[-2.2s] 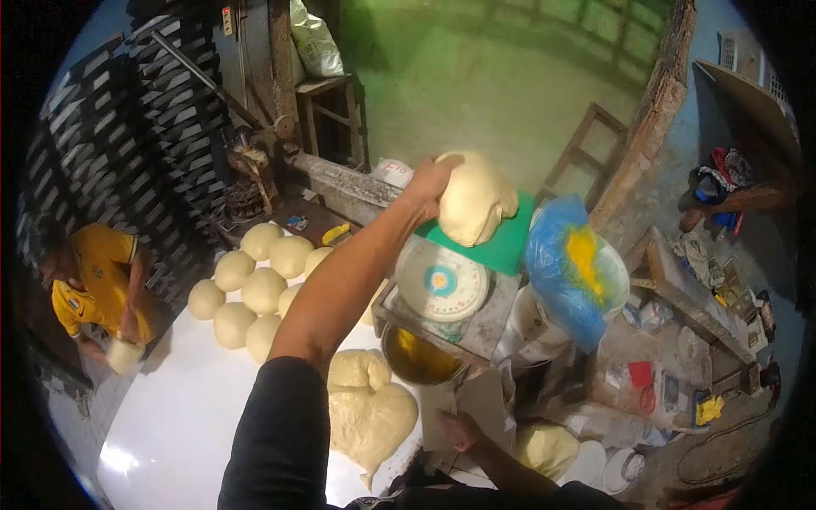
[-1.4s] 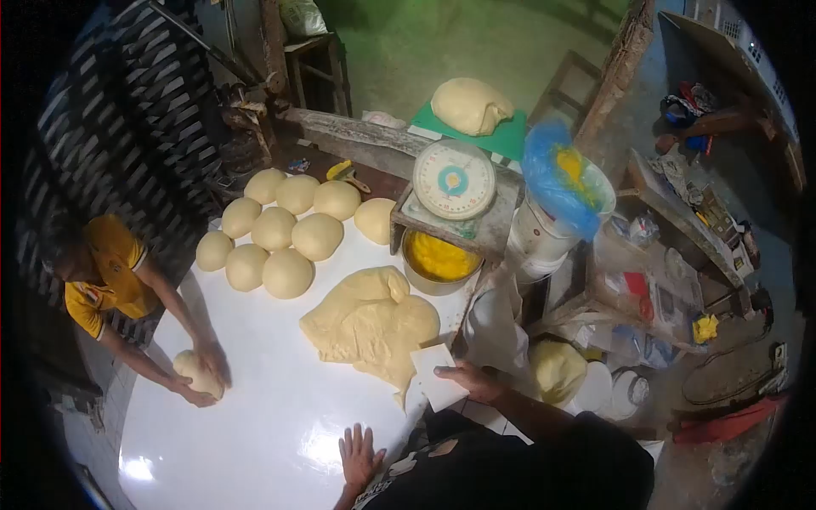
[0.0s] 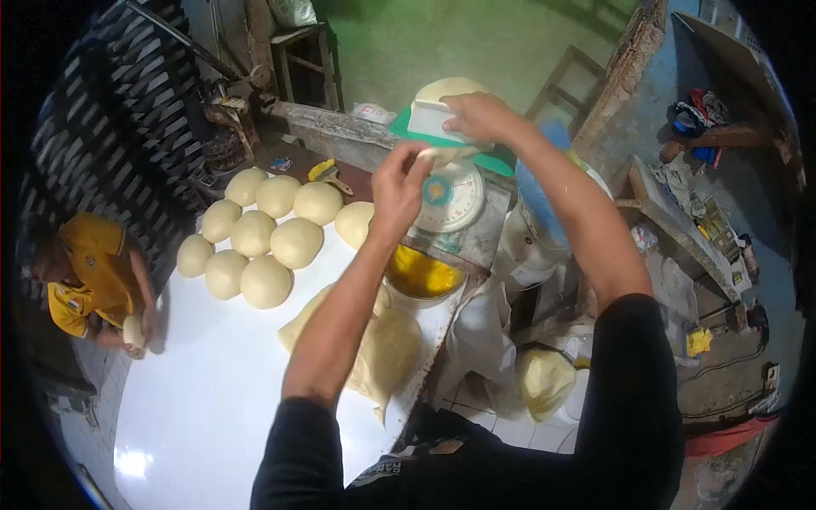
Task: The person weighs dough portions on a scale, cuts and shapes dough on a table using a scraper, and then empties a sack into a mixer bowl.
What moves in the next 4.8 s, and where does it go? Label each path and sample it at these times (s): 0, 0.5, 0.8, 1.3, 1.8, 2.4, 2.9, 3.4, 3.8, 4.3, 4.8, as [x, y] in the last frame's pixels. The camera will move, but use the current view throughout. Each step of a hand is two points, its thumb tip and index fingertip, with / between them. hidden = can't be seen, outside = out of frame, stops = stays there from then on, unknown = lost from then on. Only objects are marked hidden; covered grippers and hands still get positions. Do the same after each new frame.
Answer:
white dough scraper: [435, 121] [409, 354] [412, 375] [459, 90] [422, 108] [371, 403] [422, 305] [445, 109] [484, 104] [501, 279] [521, 117]
left hand: [429, 160]/[430, 153] [327, 401]/[317, 387] [298, 337]/[292, 327] [428, 108]/[417, 97] [366, 164]/[365, 155] [316, 431]/[295, 414] [334, 342]/[327, 326] [432, 135]/[434, 122] [354, 203]/[352, 195] [283, 353]/[276, 345] [387, 80]/[394, 104]
right hand: [449, 127]/[443, 113] [412, 361]/[412, 343] [414, 378]/[410, 368] [455, 83]/[460, 68] [425, 111]/[430, 98] [367, 405]/[363, 388] [431, 313]/[425, 296] [441, 103]/[443, 89] [480, 104]/[485, 100] [504, 278]/[504, 255] [521, 108]/[522, 109]

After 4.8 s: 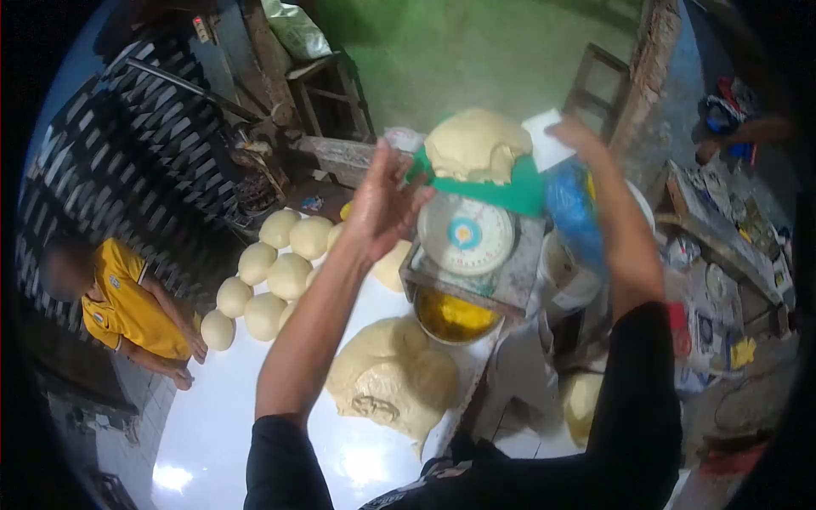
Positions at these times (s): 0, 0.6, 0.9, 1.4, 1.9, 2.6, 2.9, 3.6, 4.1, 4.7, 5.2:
white dough scraper: [547, 140] [352, 368] [396, 446] [368, 358] [348, 359] [347, 380] [361, 407] [372, 421] [487, 367] [467, 397] [442, 433]
large dough mass: [393, 377] [393, 377] [393, 377] [380, 406] [390, 422] [399, 376] stops
pale dough portion: [476, 145] [262, 378] [255, 480] [214, 383] stops
pale dough portion: hidden hidden hidden hidden hidden [361, 435] [366, 437] [340, 438] [463, 143] [475, 148] [475, 148]
left hand: [382, 140]/[402, 154] [246, 371]/[268, 343] [247, 464]/[239, 460] [354, 368]/[343, 358] [344, 421]/[341, 415] [337, 448]/[319, 445] [350, 429]/[336, 423] [306, 438]/[311, 424] [444, 99]/[463, 105] [380, 229]/[352, 193] [336, 461]/[324, 451]
right hand: [545, 131]/[547, 130] [350, 354]/[335, 342] [389, 448]/[383, 436] [357, 349]/[353, 332] [337, 355]/[334, 339] [340, 377]/[343, 366] [362, 417]/[367, 406] [360, 418]/[360, 412] [492, 369]/[484, 362] [468, 387]/[459, 386] [438, 426]/[432, 424]

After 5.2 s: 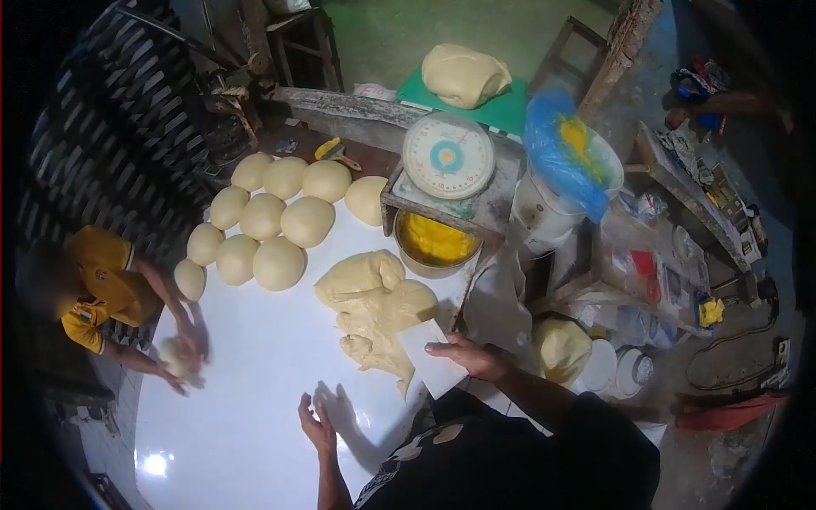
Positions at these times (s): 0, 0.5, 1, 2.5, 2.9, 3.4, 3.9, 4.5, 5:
white dough scraper: [432, 357] [466, 317] [466, 309] [441, 365] [530, 124] [466, 62] [392, 337] [337, 319] [362, 328]
pale dough portion: [464, 75] [464, 75] [471, 90] [463, 76] [463, 76] [424, 73] [252, 419] [150, 337] [150, 337]
left hand: [320, 404]/[306, 396] [395, 43]/[394, 42] [501, 65]/[493, 59] [375, 350]/[353, 332] [401, 183]/[389, 154] [361, 70]/[415, 69] [248, 422]/[240, 426] [363, 327]/[355, 335] [368, 387]/[366, 382]
right hand: [428, 348]/[420, 350] [469, 312]/[456, 309] [471, 314]/[463, 301] [438, 357]/[433, 356] [533, 130]/[537, 118] [457, 48]/[447, 44] [385, 327]/[380, 322] [344, 321]/[339, 315] [367, 336]/[365, 322]

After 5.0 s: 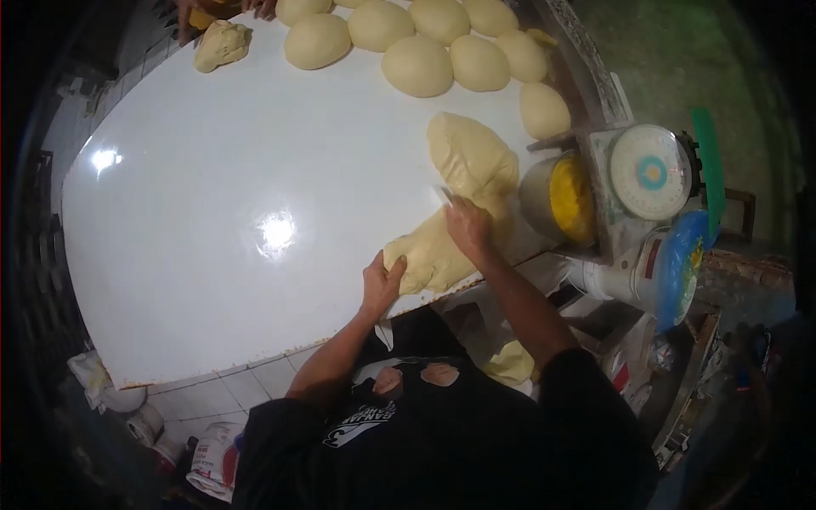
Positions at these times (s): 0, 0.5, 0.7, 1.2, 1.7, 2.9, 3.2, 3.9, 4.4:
white dough scraper: [445, 198] [467, 208] [476, 227] [397, 260] [592, 284] [465, 303] [499, 315] [550, 284] [728, 215]
pale dough portion: [426, 259] [424, 261] [420, 270] [358, 258] [721, 156] [724, 166] stops
left hand: [401, 257]/[401, 248] [444, 254]/[441, 226] [400, 271]/[395, 245] [339, 246]/[337, 227] [745, 127]/[720, 96] [365, 317]/[365, 289] [427, 298]/[432, 273] [488, 221]/[486, 214] [752, 148]/[727, 138]
right hand: [443, 210]/[452, 196] [455, 218]/[468, 218] [473, 218]/[478, 207] [388, 253]/[386, 246] [604, 280]/[594, 270] [478, 294]/[470, 281] [505, 309]/[495, 302] [562, 280]/[550, 271] [736, 210]/[734, 211]

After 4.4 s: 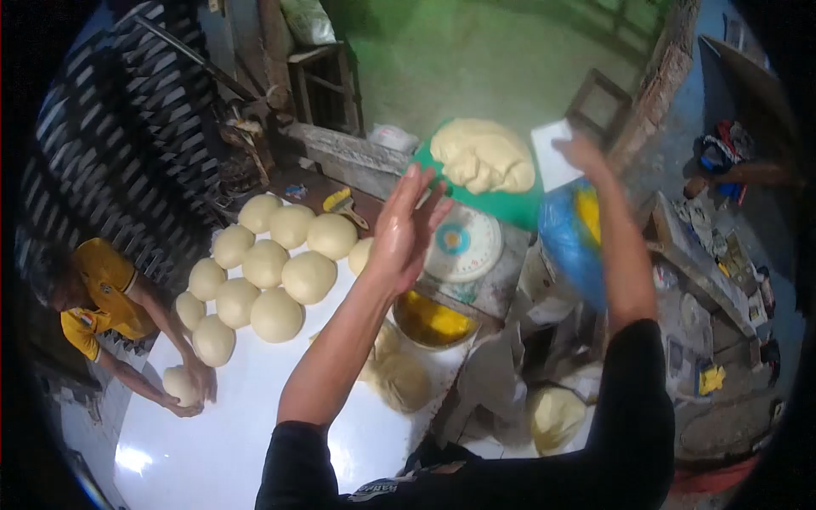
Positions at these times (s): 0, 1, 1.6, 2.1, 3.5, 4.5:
white dough scraper: [556, 154] [387, 447] [424, 415] [353, 417] [407, 410] [436, 420]
large dough mass: [398, 370] [398, 370] [365, 379] [350, 428] [380, 406] [380, 406]
pale dough portion: hidden hidden hidden hidden [293, 384] [470, 167]
left hand: [409, 170]/[423, 167] [266, 412]/[245, 393] [345, 397]/[344, 375] [329, 425]/[310, 406] [262, 386]/[272, 363] [348, 358]/[331, 331]
right hand: [554, 142]/[558, 142] [377, 439]/[375, 435] [420, 406]/[420, 405] [346, 412]/[350, 401] [403, 392]/[397, 390] [440, 404]/[430, 407]

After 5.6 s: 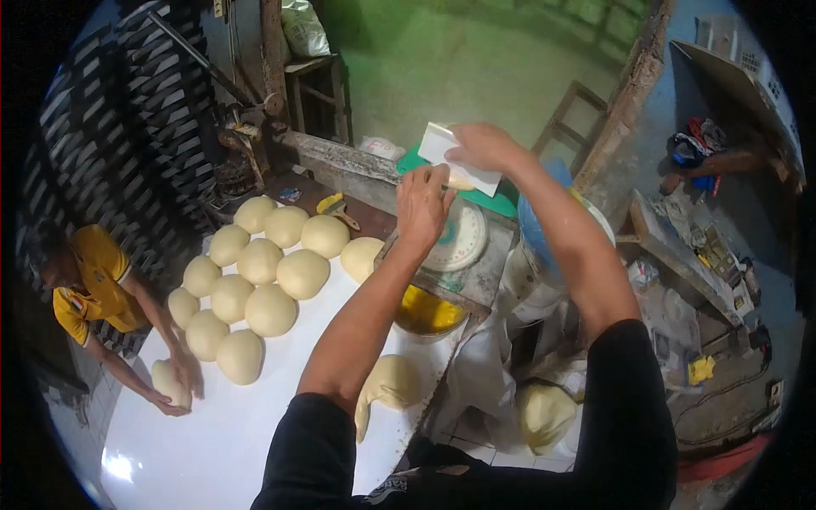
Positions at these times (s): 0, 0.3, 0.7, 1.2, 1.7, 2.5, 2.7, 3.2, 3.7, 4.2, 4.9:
white dough scraper: [456, 158] [429, 158] [377, 391] [377, 433] [394, 381] [438, 162] [443, 163] [419, 426] [525, 242] [486, 134] [400, 382]
pale dough portion: [459, 180] [459, 180] [459, 180] [459, 180] [459, 180] [459, 180] [459, 180] [459, 180] [459, 180] [456, 139] [293, 495]
left hand: [450, 187]/[442, 165] [433, 216]/[435, 208] [364, 459]/[345, 435] [340, 462]/[319, 444] [336, 396]/[326, 385] [423, 177]/[423, 174] [361, 231]/[362, 220] [328, 450]/[312, 431] [327, 358]/[311, 332] [400, 131]/[424, 146] [275, 508]/[282, 505]
right hand: [452, 156]/[455, 144] [447, 168]/[447, 161] [383, 398]/[381, 379] [376, 434]/[381, 418] [392, 380]/[401, 365] [436, 154]/[434, 140] [442, 165]/[449, 149] [413, 427]/[414, 410] [529, 239]/[531, 226] [474, 129]/[467, 122] [396, 382]/[395, 363]

